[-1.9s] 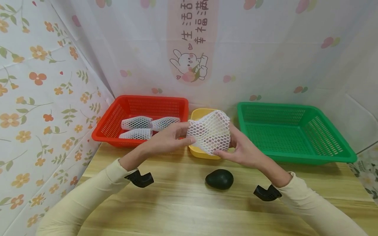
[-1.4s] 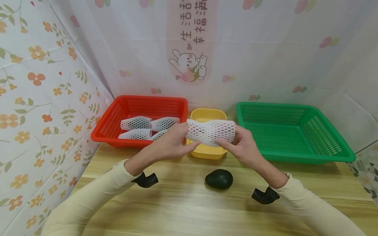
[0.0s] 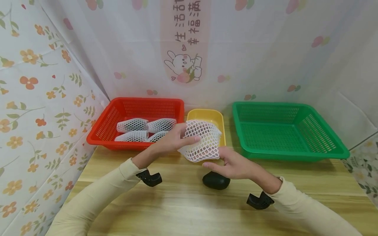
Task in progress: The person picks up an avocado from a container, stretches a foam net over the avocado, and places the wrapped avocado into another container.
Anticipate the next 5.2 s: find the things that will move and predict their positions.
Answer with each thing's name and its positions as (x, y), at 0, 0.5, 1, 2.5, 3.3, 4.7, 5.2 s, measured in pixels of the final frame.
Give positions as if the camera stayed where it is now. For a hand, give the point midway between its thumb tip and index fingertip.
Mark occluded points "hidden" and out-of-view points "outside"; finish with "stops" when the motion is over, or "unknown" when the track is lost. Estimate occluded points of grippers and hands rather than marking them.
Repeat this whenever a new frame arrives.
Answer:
white foam net sleeve: (201, 140) (201, 136) (190, 129) (191, 134) (193, 136) (189, 135) (189, 135)
dark green avocado: (216, 180) (216, 180) (216, 180) (216, 179) (215, 178) (224, 153) (228, 145)
left hand: (204, 136) (199, 135) (188, 129) (189, 132) (191, 134) (187, 133) (187, 133)
right hand: (202, 160) (209, 151) (222, 149) (218, 179) (218, 179) (227, 155) (232, 147)

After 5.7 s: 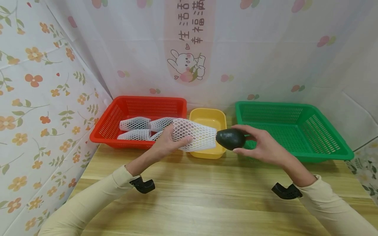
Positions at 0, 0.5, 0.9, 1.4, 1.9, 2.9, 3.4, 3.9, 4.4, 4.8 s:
dark green avocado: (230, 139) (225, 140) (223, 140) (217, 139) (213, 138) (205, 137) (199, 137) stops
left hand: (192, 132) (194, 132) (197, 134) (201, 139) (202, 139) (204, 137) (204, 137) (204, 140) stops
right hand: (235, 141) (229, 141) (226, 140) (221, 140) (221, 139) (218, 140) (215, 142) (216, 143) (218, 130) (205, 140)

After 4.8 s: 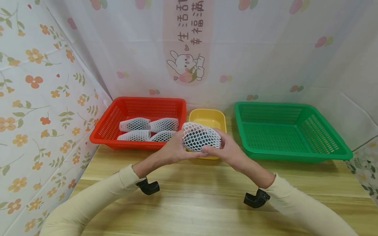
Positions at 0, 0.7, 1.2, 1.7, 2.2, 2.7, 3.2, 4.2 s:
white foam net sleeve: (201, 137) (201, 135) (202, 140) (185, 140) (170, 133) (158, 125) (156, 129) hidden
dark green avocado: (198, 139) (199, 135) (200, 140) (183, 140) (168, 133) (155, 125) (154, 129) hidden
left hand: (204, 142) (201, 136) (207, 143) (190, 142) (175, 134) (162, 127) (160, 131) unknown
right hand: (205, 140) (205, 136) (201, 139) (204, 145) (216, 146) (221, 151) (220, 154) unknown

